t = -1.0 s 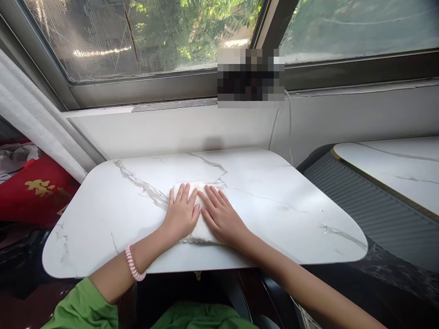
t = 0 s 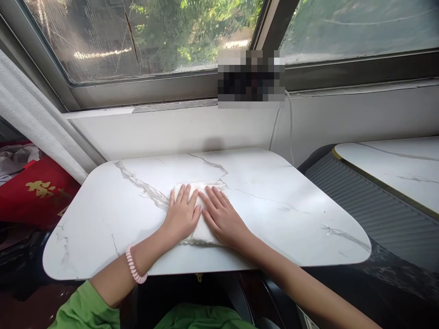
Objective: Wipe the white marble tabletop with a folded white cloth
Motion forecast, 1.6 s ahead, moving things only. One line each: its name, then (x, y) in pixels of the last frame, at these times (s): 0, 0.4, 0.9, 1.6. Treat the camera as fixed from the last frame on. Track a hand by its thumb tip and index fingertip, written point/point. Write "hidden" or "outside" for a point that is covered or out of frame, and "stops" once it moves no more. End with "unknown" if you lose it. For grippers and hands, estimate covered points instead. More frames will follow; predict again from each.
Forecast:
folded white cloth: (200, 214) (200, 213) (202, 192) (205, 169)

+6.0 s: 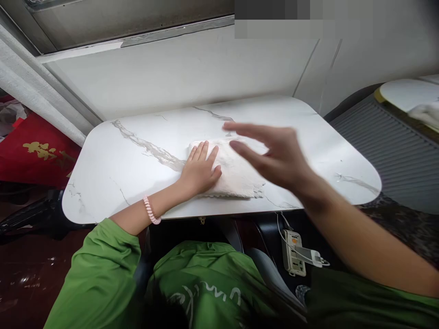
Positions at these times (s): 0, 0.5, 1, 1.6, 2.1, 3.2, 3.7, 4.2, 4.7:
folded white cloth: (223, 169) (206, 130) (195, 140) (187, 188) (166, 129) (159, 198) (141, 143) (132, 132) (105, 187)
left hand: (219, 167)/(217, 148) (200, 125)/(201, 114) (192, 135)/(192, 123) (182, 185)/(181, 165) (161, 124)/(164, 114) (154, 196)/(156, 175) (134, 138)/(138, 128) (126, 128)/(129, 119) (95, 185)/(98, 167)
right hand: (229, 147)/(221, 135) (204, 124)/(207, 112) (196, 133)/(198, 120) (186, 185)/(180, 162) (166, 124)/(165, 112) (157, 198)/(152, 176) (136, 141)/(138, 127) (127, 130)/(130, 118) (95, 187)/(98, 167)

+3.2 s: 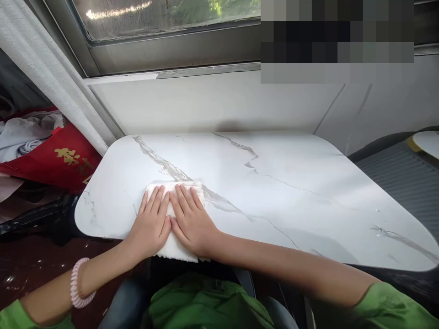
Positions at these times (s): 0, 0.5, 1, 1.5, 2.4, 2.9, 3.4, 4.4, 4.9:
folded white cloth: (174, 219) (160, 158) (152, 147) (120, 198) (139, 145) (145, 163) (171, 221) (197, 152) (232, 217)
left hand: (168, 216)/(173, 194) (154, 153)/(158, 144) (147, 142)/(151, 135) (111, 194)/(116, 177) (136, 140)/(139, 133) (141, 159)/(142, 150) (169, 218)/(170, 196) (198, 148)/(197, 138) (237, 219)/(239, 193)
right hand: (171, 220)/(169, 194) (155, 156)/(159, 143) (148, 144)/(152, 134) (111, 197)/(116, 177) (138, 141)/(140, 132) (144, 160)/(144, 148) (171, 221)/(165, 197) (200, 144)/(195, 136) (239, 219)/(232, 190)

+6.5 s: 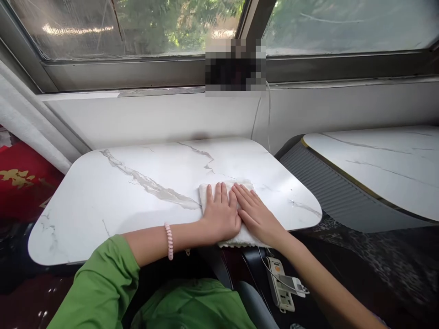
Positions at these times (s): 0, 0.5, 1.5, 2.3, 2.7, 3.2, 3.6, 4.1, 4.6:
folded white cloth: (232, 213) (215, 163) (272, 213) (242, 149) (251, 160) (273, 199) (240, 173) (208, 151) (213, 188)
left hand: (238, 211)/(231, 190) (217, 159)/(216, 149) (283, 213)/(273, 191) (247, 144)/(243, 136) (256, 158)/(252, 147) (280, 200)/(277, 181) (242, 169)/(243, 157) (207, 145)/(208, 138) (215, 184)/(216, 170)
right hand: (238, 207)/(231, 187) (219, 157)/(214, 148) (282, 209)/(272, 188) (249, 144)/(241, 136) (259, 157)/(252, 147) (283, 199)/(277, 181) (247, 168)/(243, 157) (212, 145)/(210, 138) (217, 185)/(216, 169)

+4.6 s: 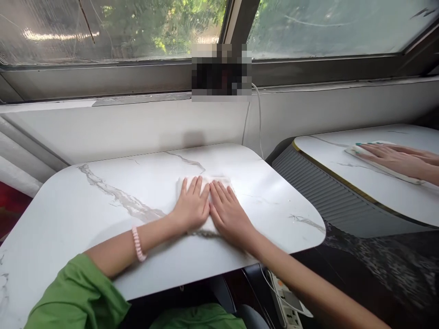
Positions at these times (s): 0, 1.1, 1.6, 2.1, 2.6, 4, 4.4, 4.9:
folded white cloth: (206, 206) (166, 167) (165, 195) (159, 262) (136, 187) (103, 257) (96, 186) (90, 182)
left hand: (208, 202)/(209, 184) (161, 162)/(164, 153) (163, 191)/(165, 176) (157, 257)/(159, 228) (130, 182)/(133, 168) (99, 249)/(101, 220) (86, 181)/(96, 170) (81, 177)/(89, 167)
right hand: (211, 203)/(207, 184) (165, 163)/(166, 153) (167, 191)/(166, 176) (159, 261)/(155, 228) (137, 182)/(135, 169) (95, 260)/(90, 230) (89, 184)/(94, 170) (83, 180)/(88, 167)

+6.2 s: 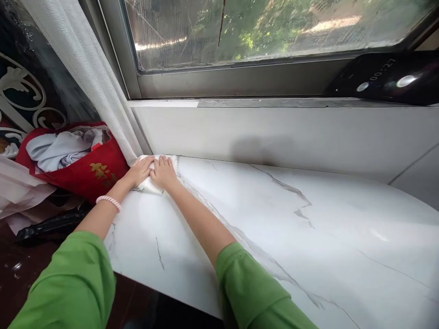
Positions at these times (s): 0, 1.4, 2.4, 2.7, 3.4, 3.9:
folded white cloth: (155, 175) (199, 209) (233, 214) (270, 281) (257, 190) (261, 189)
left hand: (150, 169)/(156, 159) (196, 200)/(197, 185) (233, 207)/(231, 189) (271, 276)/(271, 240) (257, 184)/(260, 171) (264, 184)/(263, 170)
right hand: (152, 170)/(156, 160) (202, 204)/(196, 186) (238, 210)/(232, 192) (277, 278)/(268, 241) (262, 182)/(257, 169) (267, 179)/(262, 168)

